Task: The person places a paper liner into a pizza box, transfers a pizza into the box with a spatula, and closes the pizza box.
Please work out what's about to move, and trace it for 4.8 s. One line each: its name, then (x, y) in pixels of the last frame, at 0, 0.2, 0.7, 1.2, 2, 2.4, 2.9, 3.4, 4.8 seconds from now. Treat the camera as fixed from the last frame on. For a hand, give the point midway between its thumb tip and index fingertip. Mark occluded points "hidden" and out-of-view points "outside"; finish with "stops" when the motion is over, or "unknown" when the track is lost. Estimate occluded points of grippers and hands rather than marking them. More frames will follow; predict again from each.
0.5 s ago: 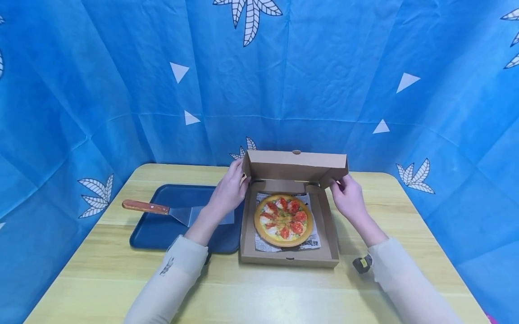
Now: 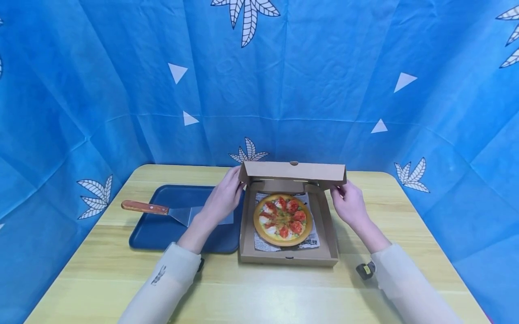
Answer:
cardboard pizza box: (291, 198) (291, 200) (291, 204) (291, 213) (291, 217) stops
left hand: (243, 176) (242, 178) (240, 186) (240, 199) (242, 215) (238, 224) (246, 229) (248, 232) (248, 236)
right hand: (330, 184) (331, 189) (330, 189) (332, 203) (335, 220) (329, 230) (325, 229) (323, 230) (322, 239)

